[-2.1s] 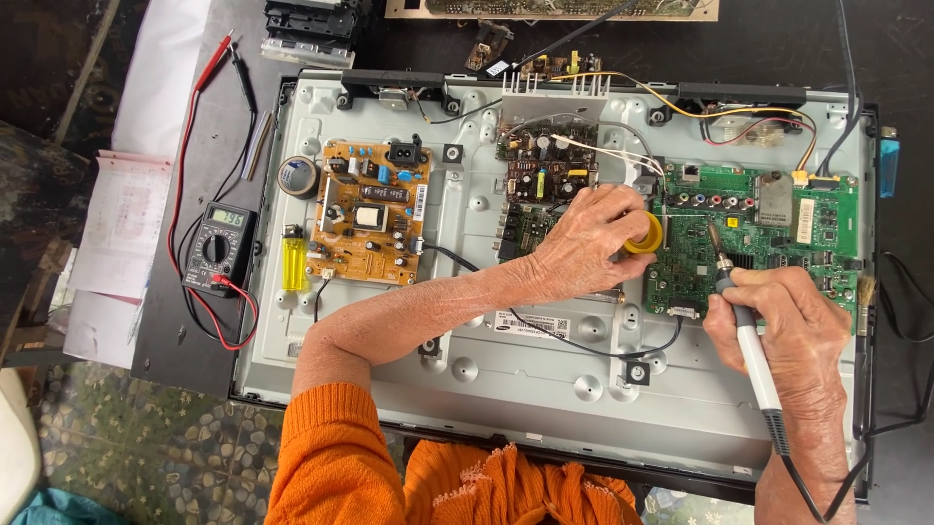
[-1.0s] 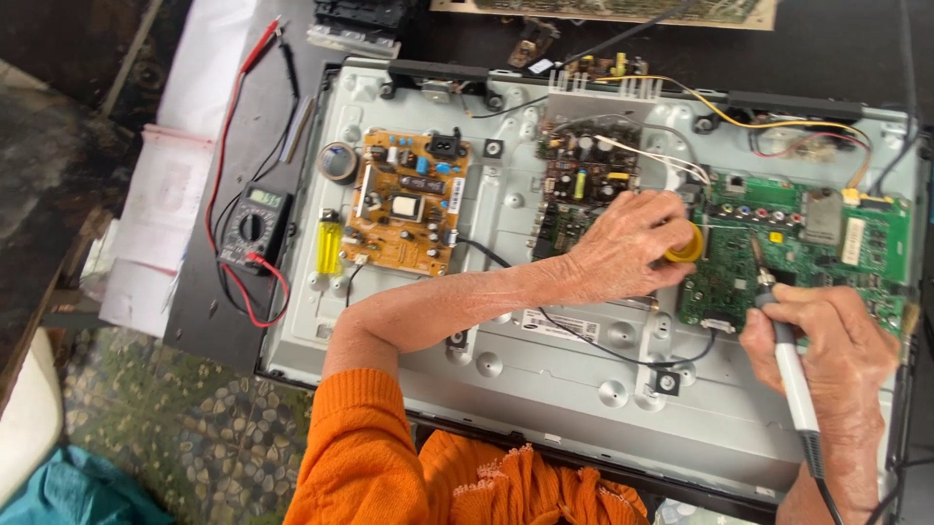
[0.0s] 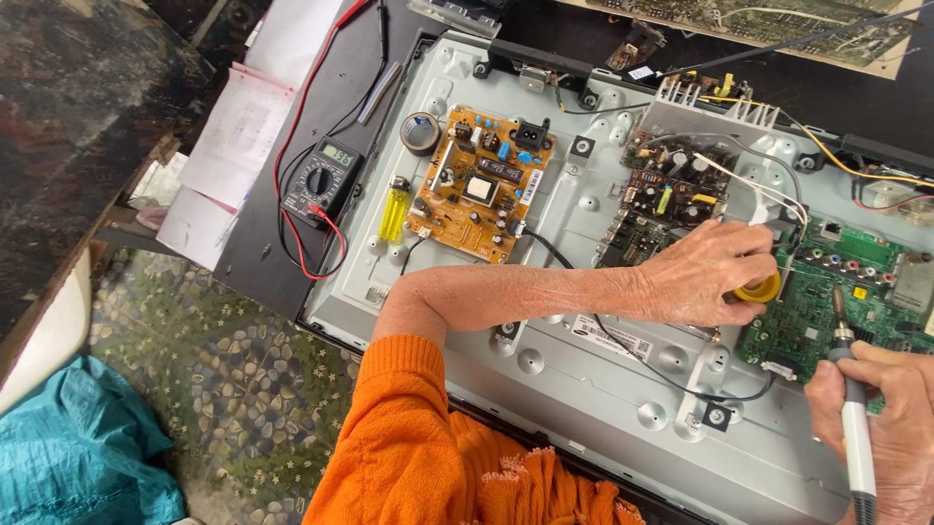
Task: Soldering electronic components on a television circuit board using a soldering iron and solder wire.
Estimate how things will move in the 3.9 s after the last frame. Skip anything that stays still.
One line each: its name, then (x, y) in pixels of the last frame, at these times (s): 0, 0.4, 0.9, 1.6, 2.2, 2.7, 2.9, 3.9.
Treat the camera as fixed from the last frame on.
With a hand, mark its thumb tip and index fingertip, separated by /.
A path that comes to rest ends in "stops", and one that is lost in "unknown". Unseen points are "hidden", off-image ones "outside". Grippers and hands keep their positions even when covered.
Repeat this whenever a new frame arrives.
left hand: (758, 307)/(756, 277) (743, 310)/(750, 282) (734, 295)/(755, 278) (748, 292)/(761, 277) (750, 298)/(758, 285) (762, 308)/(755, 293) (758, 309)/(756, 294) (766, 310)/(761, 297)
right hand: (824, 365)/(854, 365) (811, 375)/(845, 363) (815, 367)/(845, 365) (814, 366)/(842, 365) (827, 362)/(846, 371) (838, 365)/(847, 373) (840, 366)/(846, 373) (851, 364)/(857, 371)

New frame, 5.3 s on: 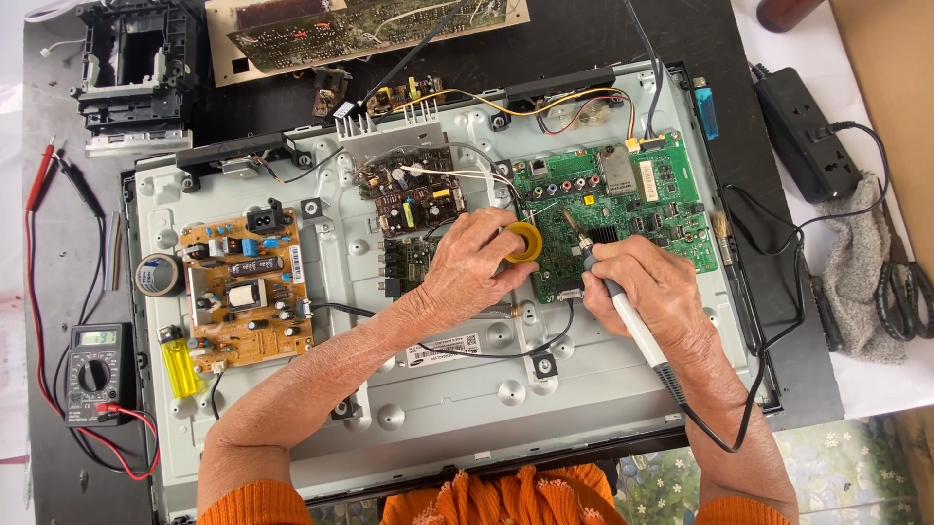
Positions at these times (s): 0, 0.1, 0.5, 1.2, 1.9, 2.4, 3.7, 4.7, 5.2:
white-handled soldering iron: (623, 306) (623, 305) (650, 315) (642, 306) (649, 310) (664, 314) (680, 307) (650, 311) (633, 303)
yellow spool of solder wire: (521, 242) (521, 243) (523, 245) (539, 284) (545, 288) (552, 293) (527, 239) stops
left hand: (530, 257)/(514, 251) (532, 257)/(513, 251) (538, 260)/(516, 257) (546, 307)/(525, 288) (548, 315)/(531, 292) (553, 319)/(541, 292) (544, 260)/(520, 244) stops
right hand: (589, 270)/(599, 275) (589, 270)/(598, 275) (613, 270)/(622, 272) (591, 255)/(596, 250) (615, 267)/(622, 260) (634, 270)/(634, 265) (656, 307)/(639, 239) (595, 266)/(604, 254) (593, 259)/(589, 251)

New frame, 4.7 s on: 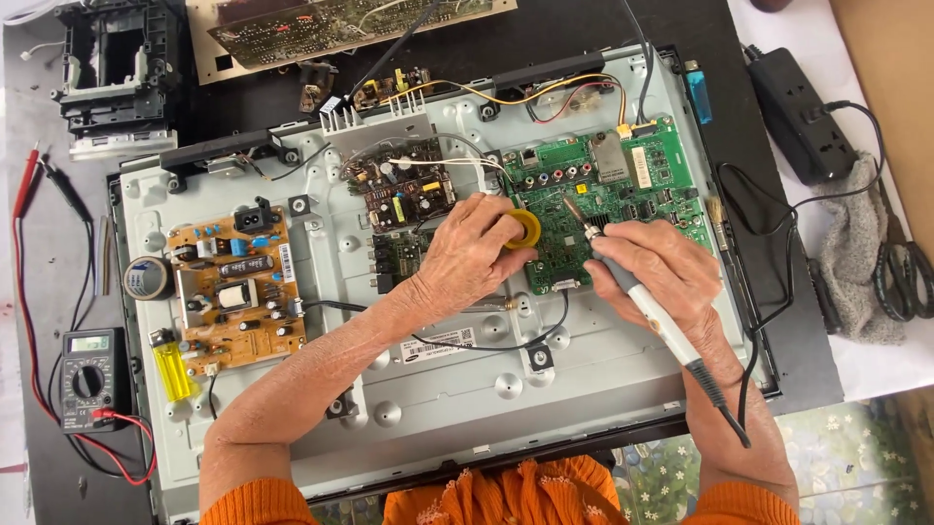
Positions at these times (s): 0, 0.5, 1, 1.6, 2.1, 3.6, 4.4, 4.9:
white-handled soldering iron: (642, 299) (625, 292) (632, 290) (630, 291) (627, 290) (615, 296) stops
right hand: (586, 255)/(595, 242) (585, 248)/(579, 240) (585, 256)/(584, 239) (587, 252)/(583, 241) (584, 252)/(582, 240) (572, 264)/(572, 252) stops

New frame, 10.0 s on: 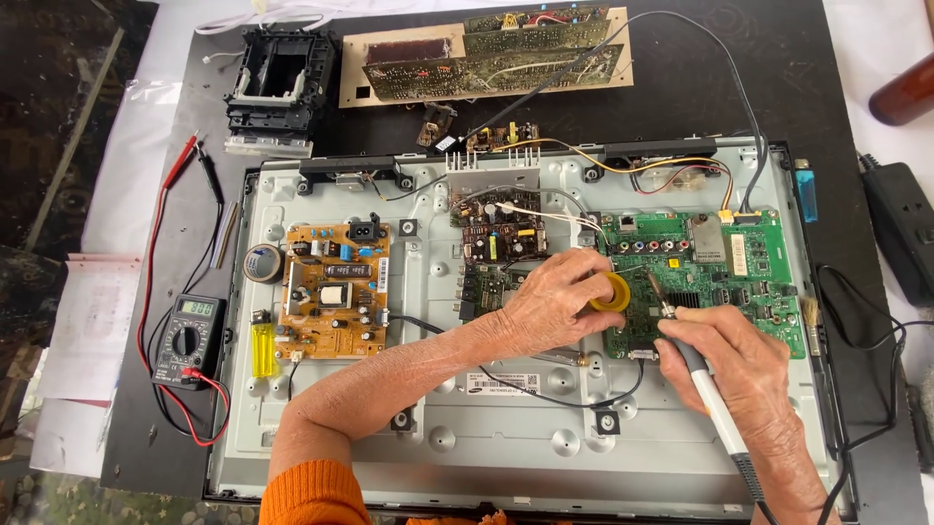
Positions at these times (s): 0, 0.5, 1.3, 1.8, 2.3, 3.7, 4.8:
white-handled soldering iron: (703, 385) (710, 386) (709, 379) (714, 381) (728, 377) (641, 340) (692, 355)
yellow spool of solder wire: (609, 293) (611, 296) (612, 293) (610, 295) (620, 299) (490, 286) (489, 290)
left hand: (625, 320)/(601, 295) (628, 323)/(604, 297) (626, 327)/(605, 299) (626, 325)/(601, 298) (636, 327)/(604, 305) (507, 301)/(491, 293) (509, 309)/(488, 300)
right hand: (660, 340)/(665, 325) (666, 344)/(669, 324) (665, 343)/(669, 324) (670, 338)/(672, 325) (682, 325)/(694, 313) (587, 324)/(588, 314) (630, 325)/(635, 318)

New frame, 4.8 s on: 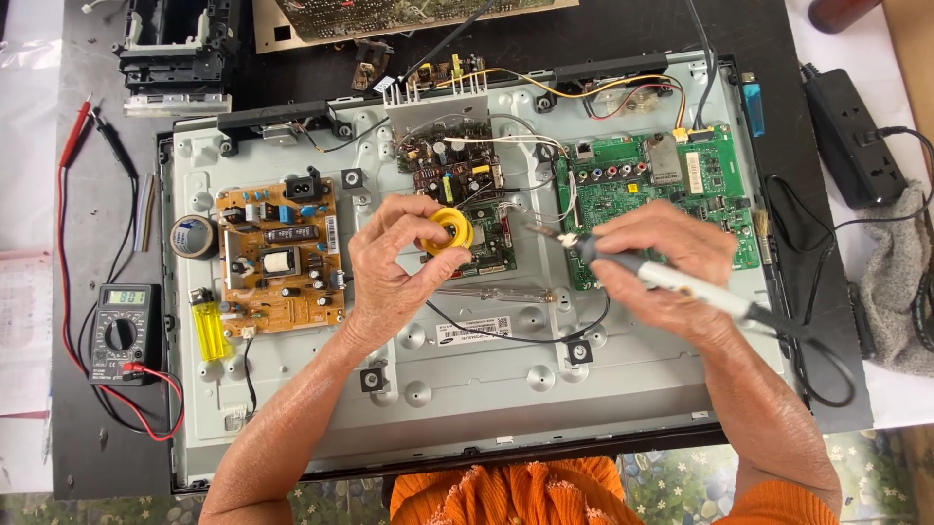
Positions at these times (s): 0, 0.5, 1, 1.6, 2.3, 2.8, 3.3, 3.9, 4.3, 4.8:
white-handled soldering iron: (660, 274) (711, 209) (781, 195) (798, 179) (802, 168) (767, 176) (780, 181) (770, 178) stops
yellow spool of solder wire: (448, 232) (522, 234) (563, 231) (601, 211) (596, 209) (593, 211) stops
left hand: (471, 249)/(448, 243) (544, 252)/(516, 241) (580, 253)/(550, 240) (615, 233)/(588, 219) (613, 229)/(588, 218) (606, 227)/(586, 218) (600, 232)/(586, 212) (597, 238)/(585, 214) stops
right hand: (597, 253)/(601, 245) (652, 176)/(655, 180) (738, 156)/(724, 179) (748, 143)/(728, 162) (757, 152)/(734, 155) (718, 158)/(713, 169) (739, 161)/(725, 174) stops

